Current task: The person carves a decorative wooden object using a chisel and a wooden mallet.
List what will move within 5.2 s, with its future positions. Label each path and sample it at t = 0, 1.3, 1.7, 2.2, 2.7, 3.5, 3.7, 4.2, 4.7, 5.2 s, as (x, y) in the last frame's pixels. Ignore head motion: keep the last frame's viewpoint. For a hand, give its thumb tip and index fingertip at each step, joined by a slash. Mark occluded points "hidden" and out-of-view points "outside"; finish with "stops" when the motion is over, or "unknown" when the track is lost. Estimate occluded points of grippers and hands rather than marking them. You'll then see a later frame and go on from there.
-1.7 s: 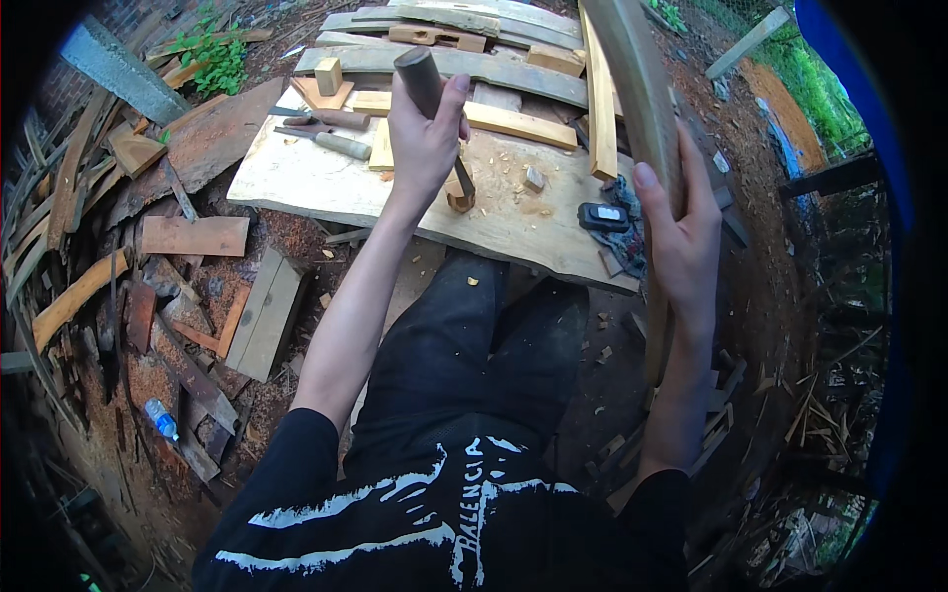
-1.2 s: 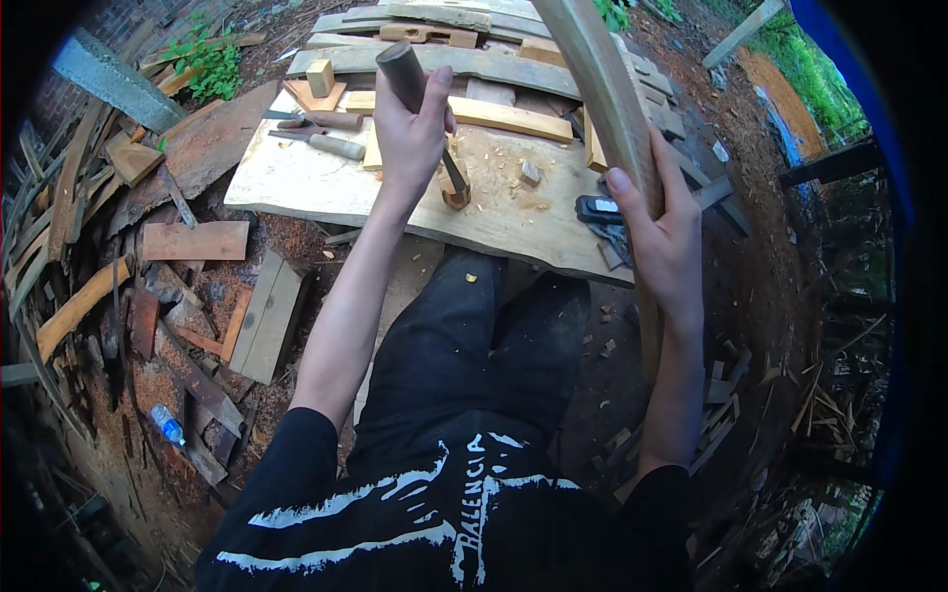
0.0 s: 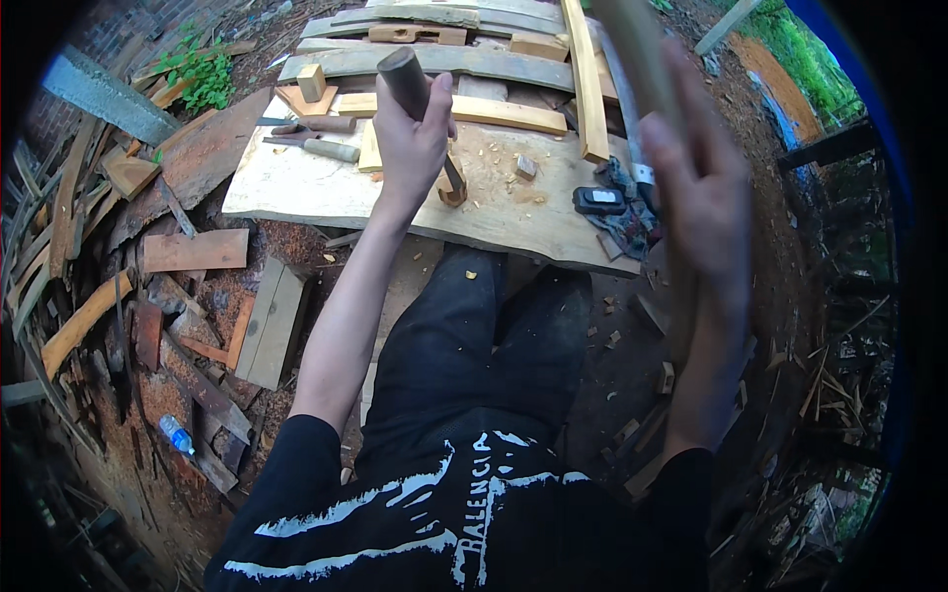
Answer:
wood-handled chisel: (427, 120) (381, 157) (412, 168) (415, 199) (419, 156) (455, 103) (466, 104) (477, 107) (439, 128) (416, 124)
long wooden stick mallet: (674, 155) (586, 256) (568, 325) (558, 331) (547, 322) (543, 321) (554, 322) (848, 203) (729, 174) (582, 257)
left hand: (453, 76)/(438, 86) (396, 105)/(394, 131) (427, 168)/(435, 142) (460, 197)/(456, 156) (443, 101)/(430, 121) (468, 46)/(447, 59) (490, 54)/(467, 65) (496, 56)/(478, 61) (460, 80)/(446, 93) (416, 58)/(401, 84)
right hand: (661, 118)/(678, 60) (579, 267)/(593, 210) (557, 333)/(573, 287) (543, 340)/(562, 293) (532, 329)/(549, 283) (529, 329)/(545, 285) (539, 325)/(555, 281) (851, 167)/(852, 127) (696, 150)/(709, 71) (565, 250)/(581, 208)

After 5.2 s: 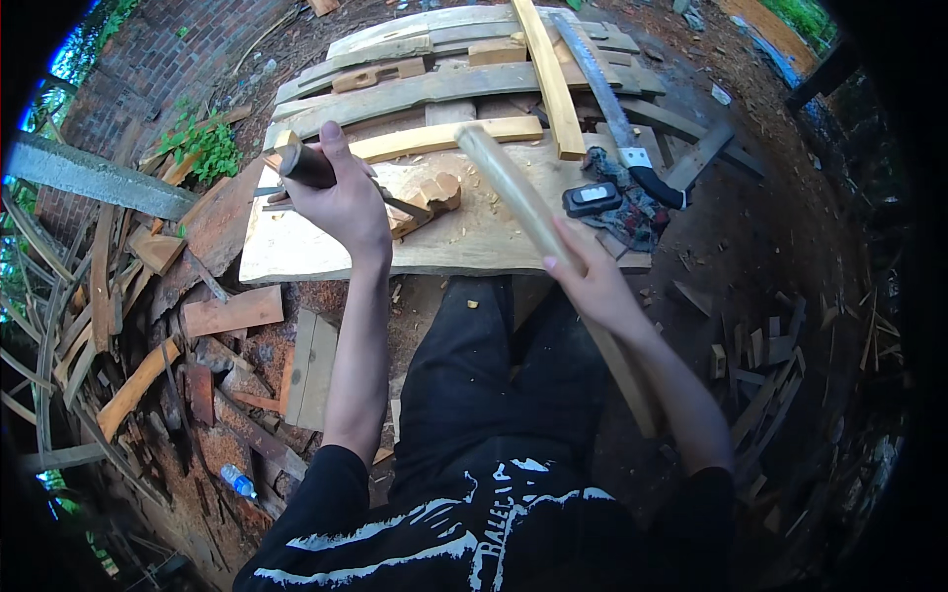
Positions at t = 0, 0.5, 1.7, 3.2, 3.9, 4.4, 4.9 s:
wood-handled chisel: (353, 185) (350, 202) (357, 215) (325, 203) (354, 166) (370, 160) (385, 153)
long wooden stick mallet: (570, 263) (542, 315) (544, 338) (537, 280) (537, 279) (552, 285) (553, 277)
left hand: (330, 126)/(330, 152) (319, 147)/(321, 168) (343, 168)/(338, 186) (304, 158)/(318, 177) (367, 102)/(371, 126) (392, 94)/(391, 121) (409, 85)/(405, 106)
right hand: (549, 261)/(559, 212) (526, 317)/(534, 268) (535, 351)/(540, 301) (531, 290)/(540, 245) (530, 289)/(540, 246) (546, 296)/(556, 252) (548, 291)/(558, 244)

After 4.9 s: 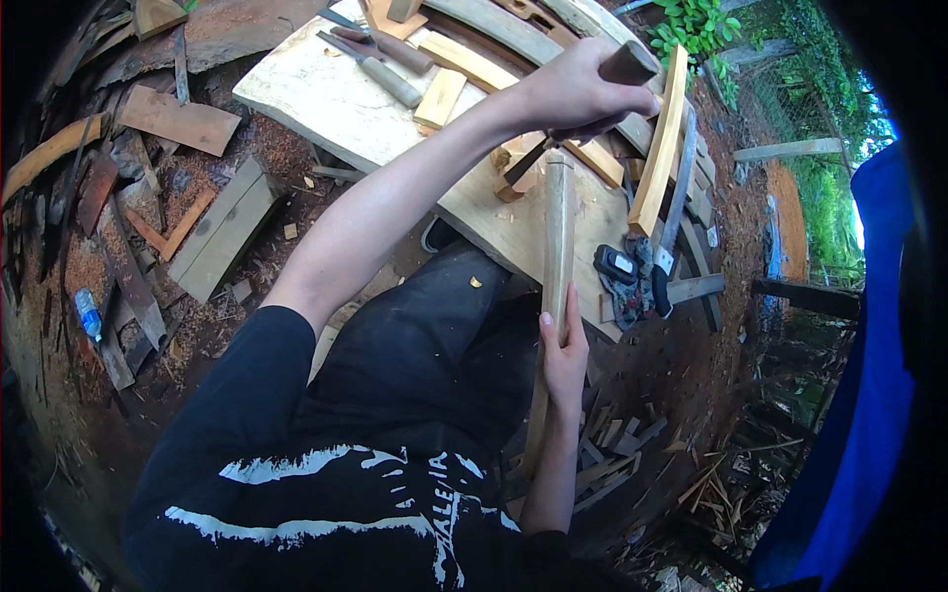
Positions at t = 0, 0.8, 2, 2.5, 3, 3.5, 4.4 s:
wood-handled chisel: (570, 118) (572, 119) (576, 126) (574, 131) (573, 131) (581, 135) (431, 148)
long wooden stick mallet: (555, 306) (568, 304) (748, 273) (819, 254) (748, 289) (832, 311) (549, 345)
left hand: (662, 111)/(631, 111) (668, 111)/(637, 117) (666, 121)/(643, 120) (658, 123)/(631, 129) (658, 115)/(627, 122) (648, 119)/(622, 128) (495, 173)/(502, 146)
right hand: (546, 316)/(577, 283) (558, 314)/(589, 283) (737, 291)/(773, 254) (814, 262)/(852, 203) (740, 304)/(777, 250) (829, 313)/(872, 247) (540, 352)/(569, 323)

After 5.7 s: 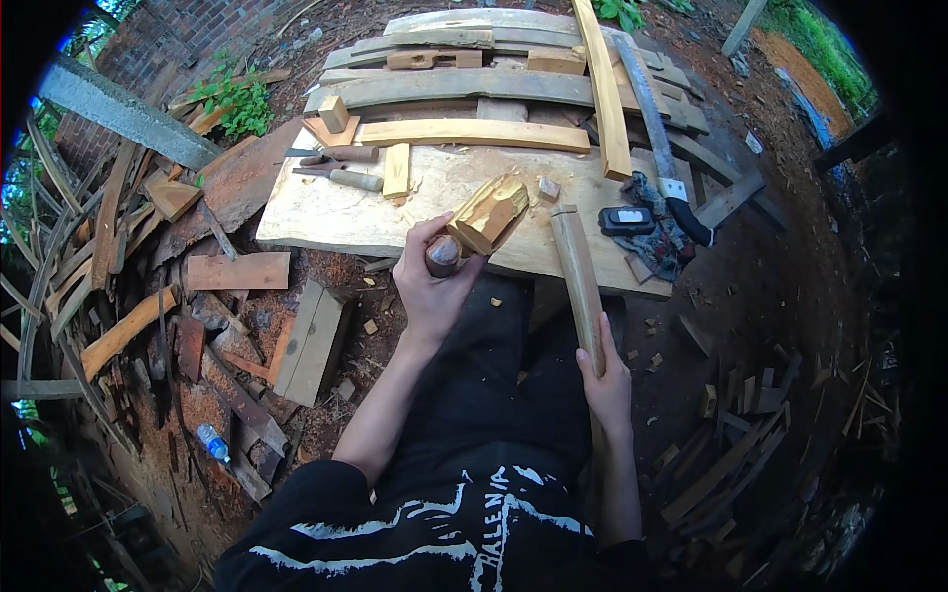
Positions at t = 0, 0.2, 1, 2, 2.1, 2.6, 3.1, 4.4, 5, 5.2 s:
wood-handled chisel: (438, 266) (441, 267) (423, 254) (430, 189) (433, 175) (460, 164) (473, 169) (449, 197) (420, 167) (424, 150)
long wooden stick mallet: (591, 340) (591, 341) (590, 341) (590, 339) (590, 338) (589, 339) (614, 316) (755, 229) (664, 310) (632, 328)
carved wooden piece: (490, 212) (491, 213) (468, 206) (488, 191) stops
left hand: (480, 252)/(448, 216) (479, 253)/(447, 218) (486, 226)/(458, 206) (459, 128)/(442, 154) (449, 104)/(435, 144) (474, 83)/(465, 132) (494, 99)/(483, 134) (462, 149)/(453, 171) (415, 106)/(411, 136) (449, 103)/(433, 131)

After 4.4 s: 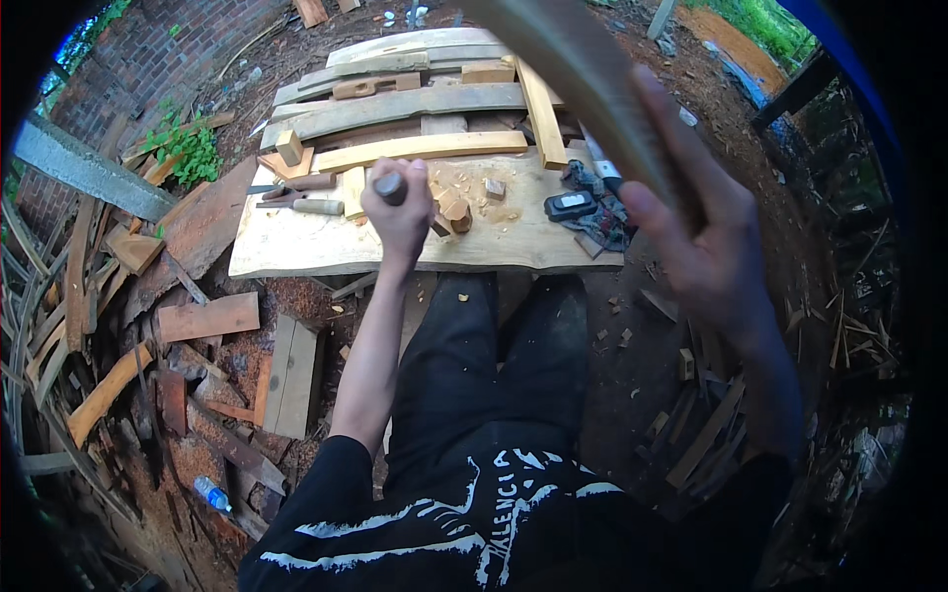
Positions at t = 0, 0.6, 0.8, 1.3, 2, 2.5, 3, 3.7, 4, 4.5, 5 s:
wood-handled chisel: (410, 204) (384, 179) (386, 164) (416, 166) (502, 169) (489, 159) (484, 148) (507, 162) (504, 159) (490, 155) (494, 162)
long wooden stick mallet: (667, 170) (616, 268) (592, 293) (587, 306) (633, 286) (616, 278) (765, 80) (702, 98) (703, 126) (702, 129) (708, 143)
left hand: (416, 160)/(411, 180) (374, 126)/(373, 152) (403, 120)/(391, 147) (459, 124)/(437, 133) (556, 134)/(529, 125) (537, 114)/(507, 106) (530, 93)/(496, 87) (562, 125)/(525, 118) (556, 116)/(518, 113) (533, 104)/(503, 113) (523, 102)/(510, 118)
right hand: (634, 195)/(634, 81) (608, 279)/(619, 214) (588, 307)/(601, 253) (581, 326)/(592, 282) (630, 306)/(645, 258) (616, 295)/(629, 243) (756, 46)/(728, 73) (697, 102)/(708, 45) (693, 139)/(711, 81) (694, 148)/(715, 88) (698, 160)/(720, 102)

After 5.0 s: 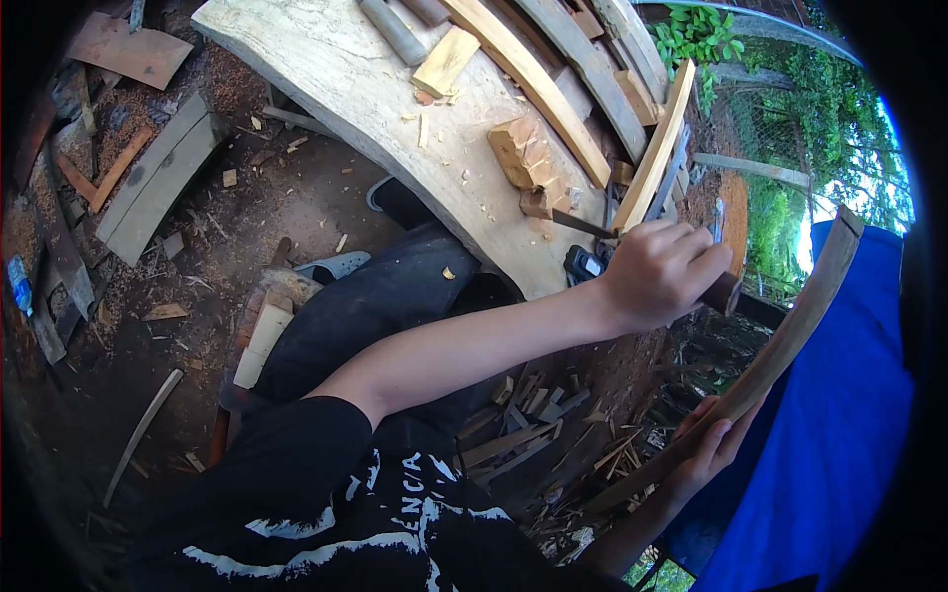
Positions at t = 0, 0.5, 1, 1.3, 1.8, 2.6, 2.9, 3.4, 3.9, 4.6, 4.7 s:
wood-handled chisel: (643, 249) (641, 243) (643, 249) (642, 245) (632, 234) (629, 174) (631, 171) (636, 176) (642, 192) (640, 210) (640, 215)
long wooden stick mallet: (736, 403) (727, 398) (720, 403) (720, 402) (710, 404) (651, 428) (646, 426) (643, 423) (644, 418) (714, 416) (749, 428)
left hand: (720, 266)/(705, 265) (716, 287)/(713, 252) (711, 306)/(722, 266) (708, 297)/(722, 259) (718, 283)/(723, 236) (731, 167)/(713, 111) (730, 168)/(712, 116) (732, 181)/(716, 126) (734, 209)/(724, 154) (715, 222)/(721, 191) (709, 232)/(711, 200)
right hand: (730, 417)/(760, 387) (722, 411)/(753, 383) (716, 414)/(748, 387) (714, 413)/(747, 387) (705, 417)/(740, 389) (648, 437)/(677, 413) (642, 436)/(670, 414) (640, 432)/(667, 409) (639, 428)/(668, 405) (707, 427)/(735, 403) (745, 436)/(761, 407)

